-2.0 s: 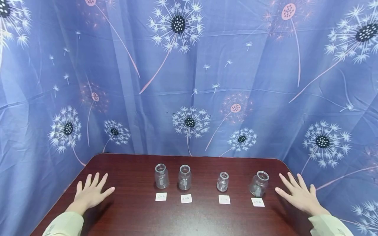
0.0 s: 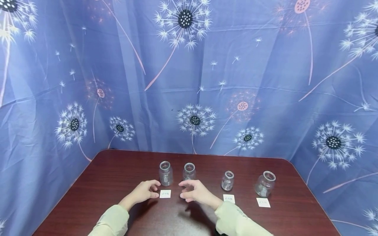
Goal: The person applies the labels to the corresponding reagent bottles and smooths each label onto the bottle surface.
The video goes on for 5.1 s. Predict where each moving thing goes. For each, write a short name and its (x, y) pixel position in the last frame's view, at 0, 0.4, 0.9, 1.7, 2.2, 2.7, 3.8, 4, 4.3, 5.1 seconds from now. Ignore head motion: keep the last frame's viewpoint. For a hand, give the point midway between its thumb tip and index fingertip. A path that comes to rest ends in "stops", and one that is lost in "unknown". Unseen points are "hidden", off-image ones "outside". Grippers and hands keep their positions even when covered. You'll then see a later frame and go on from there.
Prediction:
right hand: (182, 191) (174, 191) (171, 192) (170, 194) (171, 195) (172, 193) (174, 194) (175, 191) (173, 188) (173, 191)

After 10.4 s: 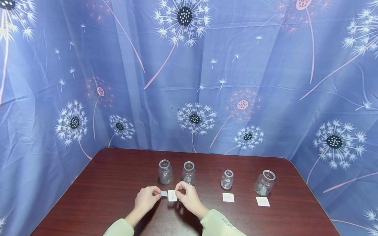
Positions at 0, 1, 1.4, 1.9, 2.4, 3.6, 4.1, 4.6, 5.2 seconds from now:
white handwritten label: (172, 195) (172, 199) (170, 195) (166, 187) (164, 182) (165, 179) (165, 179) (163, 181) (163, 183)
left hand: (162, 195) (171, 193) (168, 194) (164, 188) (163, 184) (162, 180) (161, 170) (162, 175) (163, 176)
right hand: (178, 192) (175, 194) (175, 191) (173, 187) (172, 183) (172, 180) (172, 175) (168, 176) (167, 175)

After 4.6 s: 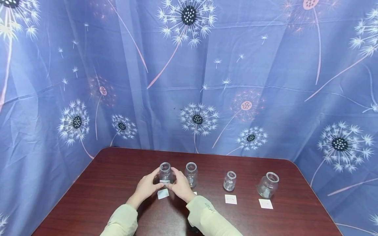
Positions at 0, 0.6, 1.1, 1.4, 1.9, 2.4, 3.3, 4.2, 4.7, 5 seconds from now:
left hand: (164, 175) (165, 176) (164, 177) (164, 177) (164, 179) (164, 179) (163, 177) (157, 165) (170, 174) (186, 188)
right hand: (170, 176) (169, 175) (171, 175) (172, 175) (171, 178) (170, 178) (171, 176) (173, 174) (186, 183) (195, 191)

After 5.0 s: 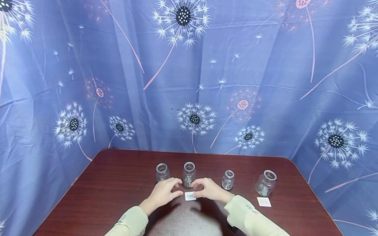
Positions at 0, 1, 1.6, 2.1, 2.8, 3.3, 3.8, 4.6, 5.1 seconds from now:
white handwritten label: (190, 196) (190, 195) (190, 195) (190, 195) (190, 192) (192, 186) (192, 188) stops
left hand: (184, 188) (189, 197) (189, 197) (189, 197) (188, 194) (190, 187) (190, 189) stops

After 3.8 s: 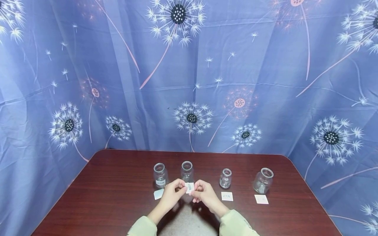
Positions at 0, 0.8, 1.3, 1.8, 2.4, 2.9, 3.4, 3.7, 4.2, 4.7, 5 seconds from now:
white handwritten label: (190, 187) (188, 187) (189, 190) (190, 191) (192, 193) stops

